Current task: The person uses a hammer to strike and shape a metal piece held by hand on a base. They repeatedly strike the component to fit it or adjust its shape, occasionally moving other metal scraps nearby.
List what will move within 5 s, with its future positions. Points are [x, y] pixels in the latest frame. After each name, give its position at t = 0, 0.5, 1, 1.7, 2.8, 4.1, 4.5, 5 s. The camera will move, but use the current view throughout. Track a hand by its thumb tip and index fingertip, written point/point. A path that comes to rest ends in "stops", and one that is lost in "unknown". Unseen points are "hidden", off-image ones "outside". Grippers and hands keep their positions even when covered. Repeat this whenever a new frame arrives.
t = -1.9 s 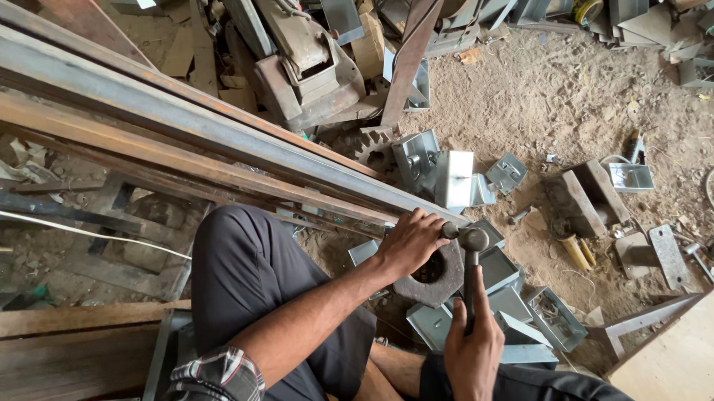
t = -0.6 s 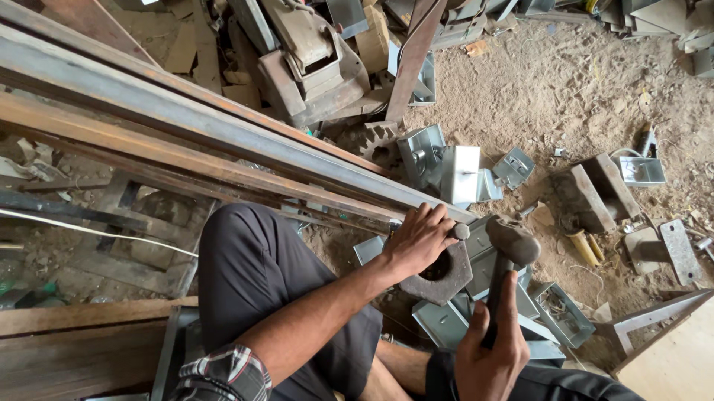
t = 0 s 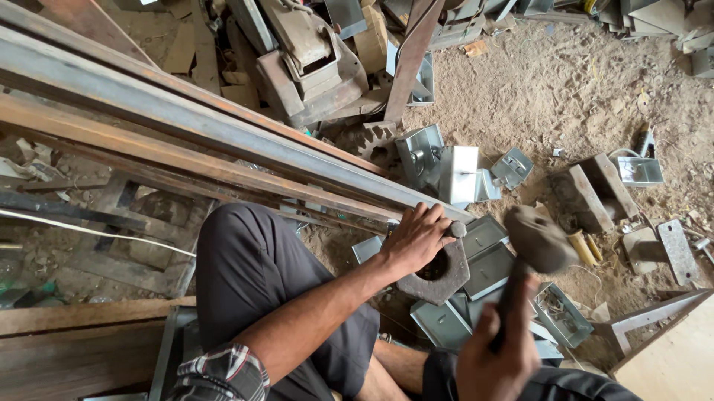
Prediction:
hammer: [521, 273] [518, 267] [499, 285] [473, 286] [477, 293] [477, 295] [480, 294] [451, 277]
steel punch: [454, 232] [453, 232] [421, 203] [435, 219] [428, 210] [444, 223] [439, 216] [433, 208]
left hand: [452, 243]/[439, 230] [452, 243]/[441, 227] [432, 207]/[426, 213] [445, 221]/[437, 222] [439, 214]/[426, 196] [443, 232]/[444, 209] [444, 230]/[437, 195] [441, 211]/[435, 206]
right hand: [496, 304]/[535, 276] [493, 295]/[525, 268] [484, 304]/[517, 278] [461, 306]/[485, 277] [468, 307]/[493, 282] [468, 310]/[492, 284] [469, 307]/[494, 281] [443, 295]/[461, 263]

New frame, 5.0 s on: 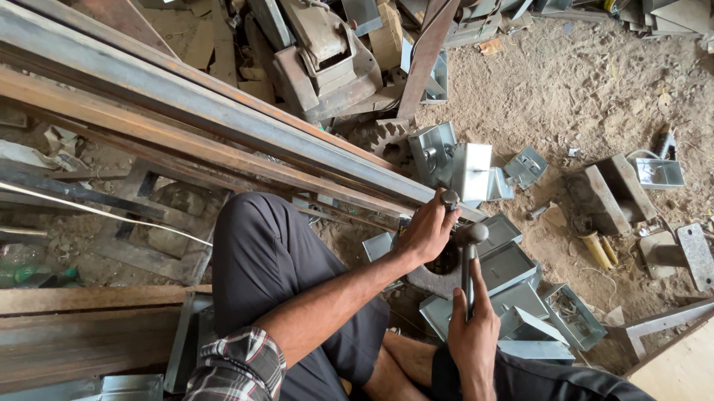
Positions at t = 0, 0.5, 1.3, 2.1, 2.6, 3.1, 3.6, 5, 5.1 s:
hammer: [467, 273] [464, 274] [470, 280] [481, 304] [479, 302] stops
steel punch: [450, 205] [448, 206] [435, 203] [439, 294] stops
left hand: [457, 208]/[452, 203] [457, 209]/[451, 204] [449, 207]/[443, 208] [439, 300]/[442, 282] [436, 305]/[442, 286] [432, 300]/[441, 282] stops
right hand: [459, 291]/[478, 259] [455, 287]/[473, 255] [461, 299]/[481, 267] [475, 315]/[492, 289] [470, 314]/[491, 285] stops

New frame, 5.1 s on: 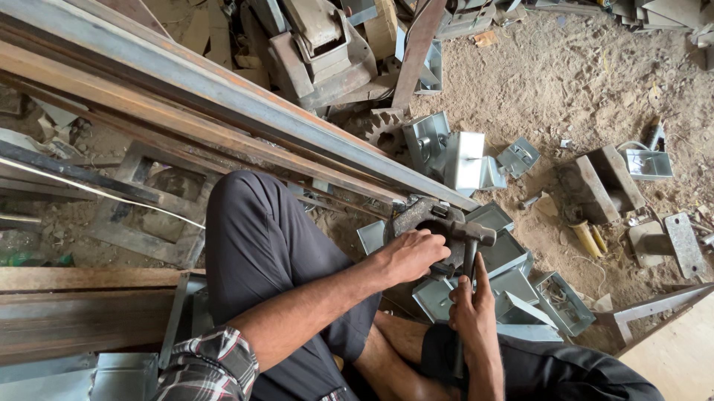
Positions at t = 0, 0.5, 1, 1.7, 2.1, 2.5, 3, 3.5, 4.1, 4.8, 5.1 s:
left hand: [428, 270]/[438, 257] [431, 262]/[436, 257] [429, 259]/[435, 258] [450, 241]/[450, 226] [437, 208]/[441, 205] [457, 198]/[454, 189] [446, 200]/[453, 199] [444, 203]/[458, 196] [448, 209]/[447, 201] [445, 207]/[447, 203] [445, 221]/[447, 204]

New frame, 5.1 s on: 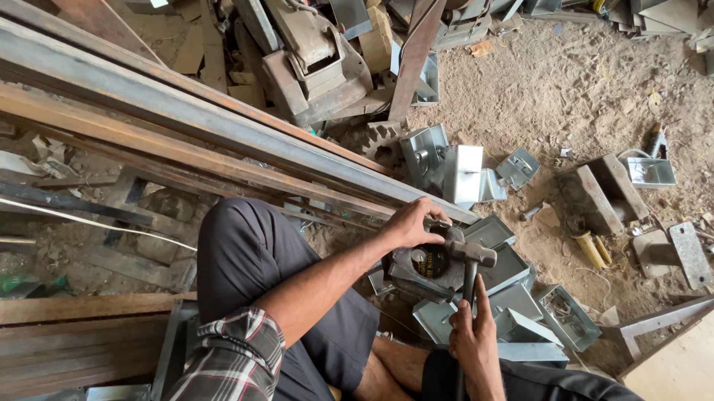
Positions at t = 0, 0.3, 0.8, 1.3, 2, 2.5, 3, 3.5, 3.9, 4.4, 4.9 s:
hammer: [469, 290] [472, 287] [469, 258] [458, 257] [464, 255] [473, 252] [459, 251] [466, 280] [459, 260] [464, 253] [470, 251]
right hand: [460, 302]/[477, 279] [460, 301]/[482, 270] [462, 280]/[478, 240] [454, 283]/[468, 243] [457, 282]/[473, 243] [463, 276]/[483, 239] [452, 270]/[469, 237] [456, 299]/[478, 267] [453, 279]/[469, 243] [459, 278]/[473, 241] [463, 277]/[480, 241]

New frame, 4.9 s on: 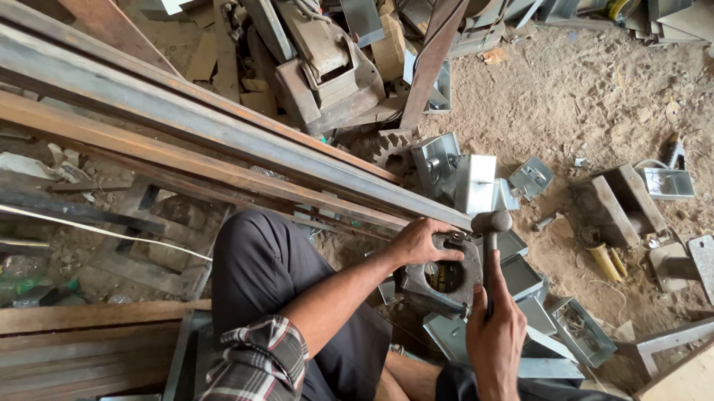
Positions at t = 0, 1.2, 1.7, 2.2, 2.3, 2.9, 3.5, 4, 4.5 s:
hammer: [490, 262] [501, 275] [503, 310] [501, 309] [503, 309] [513, 276] [515, 236] [497, 243] [519, 310]
left hand: [457, 261]/[455, 236] [459, 261]/[459, 228] [462, 241]/[466, 230] [463, 243]/[464, 233] [464, 243]/[464, 233] [447, 255]/[456, 229] [445, 254]/[453, 226] [443, 248]/[450, 223] [466, 237]/[470, 229]
right hand: [482, 289]/[500, 252] [491, 301]/[515, 268] [489, 332]/[512, 300] [488, 332]/[512, 300] [490, 331]/[513, 300] [504, 301]/[525, 266] [507, 270]/[525, 231] [488, 272]/[507, 233] [511, 335]/[535, 302]

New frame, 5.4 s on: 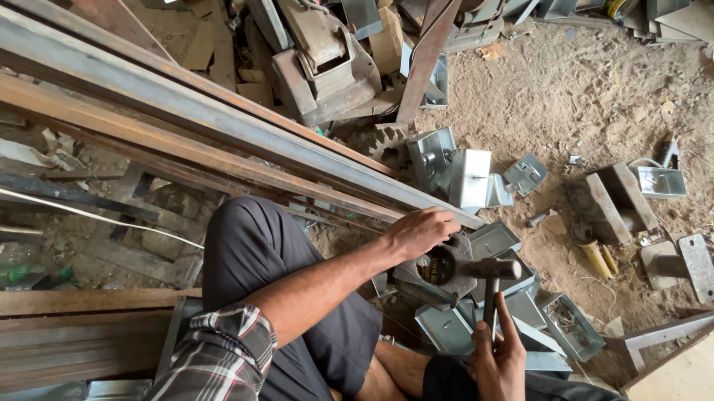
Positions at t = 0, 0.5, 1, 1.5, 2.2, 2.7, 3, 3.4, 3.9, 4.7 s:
hammer: [491, 306] [488, 304] [487, 304] [486, 304] [482, 303] [481, 303] [483, 303] [482, 303] [497, 292] [488, 266]
steel punch: [423, 288] [423, 288] [423, 288] [423, 288] [432, 293] [455, 233] [454, 214] [460, 232] stops
left hand: [446, 232]/[449, 230] [441, 238]/[441, 238] [440, 244]/[448, 235] [441, 247]/[450, 235] [420, 299]/[437, 279] [441, 248]/[446, 242] [458, 226]/[457, 221] [457, 244]/[469, 220] [456, 250]/[458, 230] [457, 245]/[452, 235]
right hand: [477, 320]/[500, 296] [474, 320]/[498, 293] [474, 320]/[497, 293] [470, 318]/[496, 291] [470, 323]/[495, 291] [469, 322]/[495, 290] [470, 324]/[493, 291] [468, 322]/[494, 292] [484, 315]/[513, 283] [476, 290]/[501, 258]

